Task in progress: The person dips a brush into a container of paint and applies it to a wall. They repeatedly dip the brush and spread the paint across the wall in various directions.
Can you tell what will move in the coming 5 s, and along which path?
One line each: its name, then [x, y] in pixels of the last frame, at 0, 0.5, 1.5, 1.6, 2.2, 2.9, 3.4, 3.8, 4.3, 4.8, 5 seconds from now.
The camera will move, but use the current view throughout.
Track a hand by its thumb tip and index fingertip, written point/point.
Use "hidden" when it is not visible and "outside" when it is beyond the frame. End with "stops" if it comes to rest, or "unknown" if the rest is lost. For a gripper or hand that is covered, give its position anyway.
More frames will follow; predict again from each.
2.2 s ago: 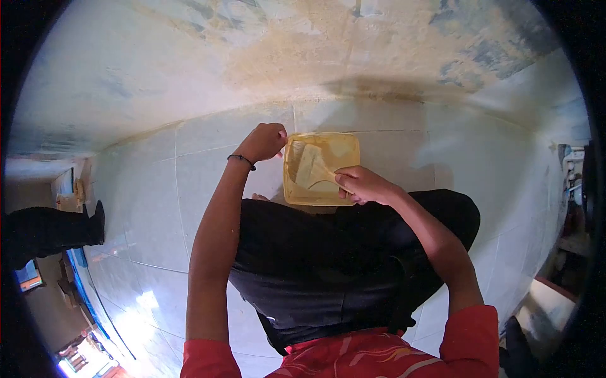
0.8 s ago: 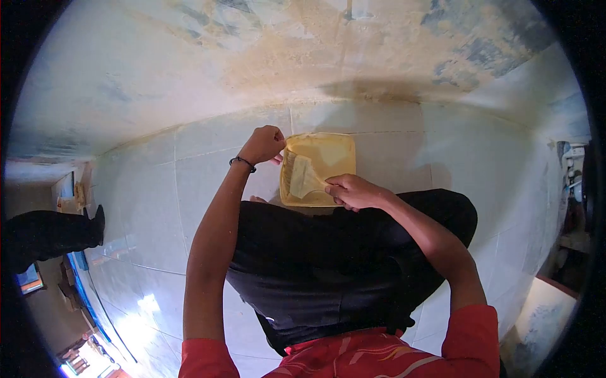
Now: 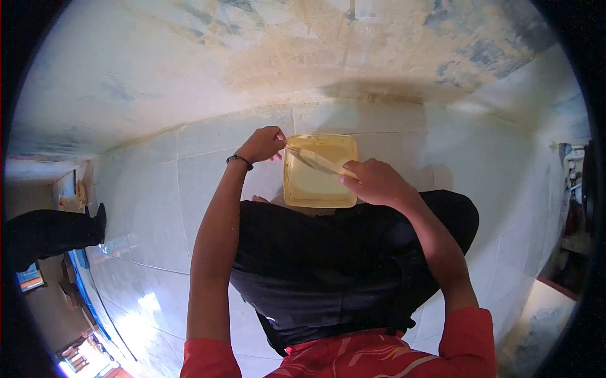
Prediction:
wide paintbrush with red-tipped handle: [325, 164] [325, 164] [315, 173] [315, 175] [325, 164] [319, 176] [335, 150] [337, 155] [321, 170] [316, 179] [313, 178]
right hand: [345, 179]/[351, 178] [347, 179]/[353, 171] [340, 190]/[339, 179] [340, 191]/[339, 180] [351, 179]/[350, 169] [351, 189]/[344, 177] [368, 166]/[367, 153] [366, 171]/[363, 159] [357, 181]/[351, 173] [345, 192]/[342, 184] [341, 191]/[336, 182]

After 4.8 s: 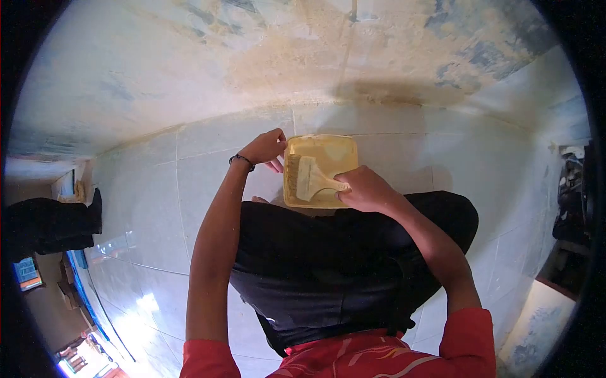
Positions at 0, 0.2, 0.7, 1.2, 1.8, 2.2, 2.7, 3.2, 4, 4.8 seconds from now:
wide paintbrush with red-tipped handle: [316, 180] [313, 179] [312, 177] [315, 177] [327, 165] [322, 176] [311, 172] [311, 173] [366, 118] [379, 119]
right hand: [345, 192]/[342, 185] [342, 191]/[336, 183] [339, 189]/[329, 174] [342, 187]/[333, 176] [371, 172]/[356, 162] [356, 180]/[345, 174] [344, 179]/[334, 172] [347, 180]/[334, 172] [374, 134]/[369, 136] [378, 133]/[378, 136]

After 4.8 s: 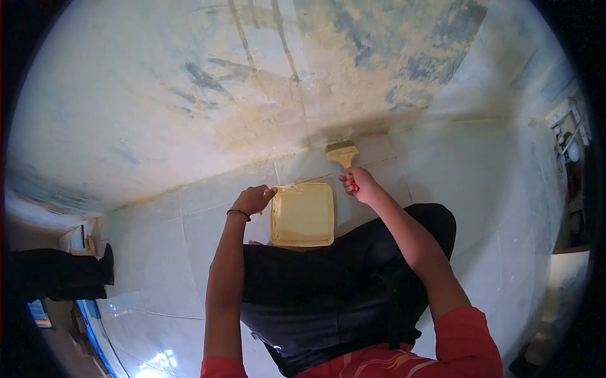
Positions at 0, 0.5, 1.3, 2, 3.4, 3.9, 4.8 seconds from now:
wide paintbrush with red-tipped handle: [344, 156] [343, 155] [346, 136] [337, 133] [329, 142] [322, 82] outside
right hand: [346, 168]/[346, 171] [345, 166]/[344, 175] [350, 151]/[346, 164] [347, 150]/[341, 165] [335, 161]/[333, 165] [335, 113]/[327, 122] outside/[285, 9]

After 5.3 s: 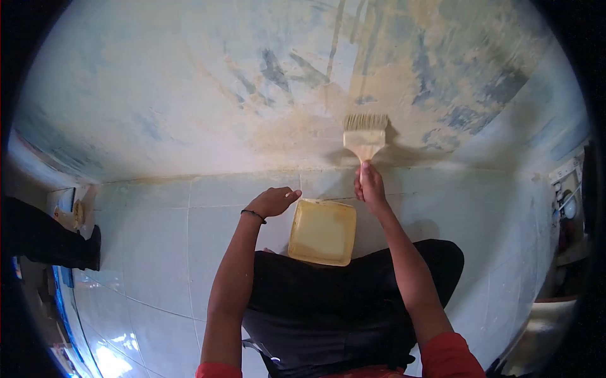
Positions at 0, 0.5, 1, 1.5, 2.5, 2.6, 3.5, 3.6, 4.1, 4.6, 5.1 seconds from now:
wide paintbrush with red-tipped handle: [365, 142] [356, 178] [353, 183] [340, 176] [369, 98] [377, 70] outside outside [325, 124] [321, 173] [320, 180]
left hand: [299, 191]/[288, 199] [298, 192]/[287, 200] [297, 190]/[287, 201] [298, 189]/[288, 198] [291, 194]/[280, 206] [290, 196]/[279, 208] [290, 191]/[279, 204] [290, 189]/[281, 201] [294, 187]/[288, 195] stops
right hand: [366, 163]/[357, 175] [357, 190]/[355, 203] [356, 194]/[353, 206] [341, 182]/[337, 188] [380, 119]/[375, 128] [394, 91]/[385, 102] unknown

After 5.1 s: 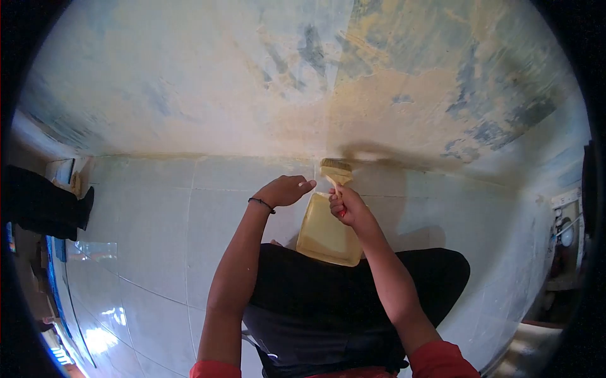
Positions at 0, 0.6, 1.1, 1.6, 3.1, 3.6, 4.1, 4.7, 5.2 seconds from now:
wide paintbrush with red-tipped handle: [337, 175] [339, 153] hidden hidden [315, 160] [363, 42] hidden outside [307, 117]
left hand: [315, 183]/[304, 188] [309, 180]/[296, 192] [302, 186]/[290, 195] [301, 184]/[289, 193] [308, 168]/[311, 176] [326, 59]/[358, 69] unknown
right hand: [338, 181]/[331, 190] [336, 164]/[335, 168] outside unknown

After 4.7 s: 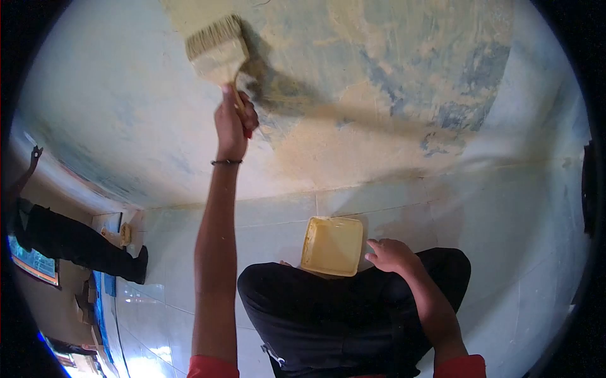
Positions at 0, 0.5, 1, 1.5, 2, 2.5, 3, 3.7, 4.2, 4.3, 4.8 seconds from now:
wide paintbrush with red-tipped handle: [223, 63] [280, 159] [297, 194] [300, 197] [303, 202] [294, 206] [247, 169] [111, 23] [165, 50] [183, 69] [254, 160]
left hand: [223, 85]/[245, 100] [283, 173]/[293, 189] [298, 202]/[303, 219] [301, 205]/[304, 222] [302, 208]/[305, 224] [293, 210]/[293, 224] [239, 179]/[240, 201] [110, 18]/[120, 34] [166, 70]/[188, 85] [184, 92]/[204, 107] [254, 174]/[268, 191]

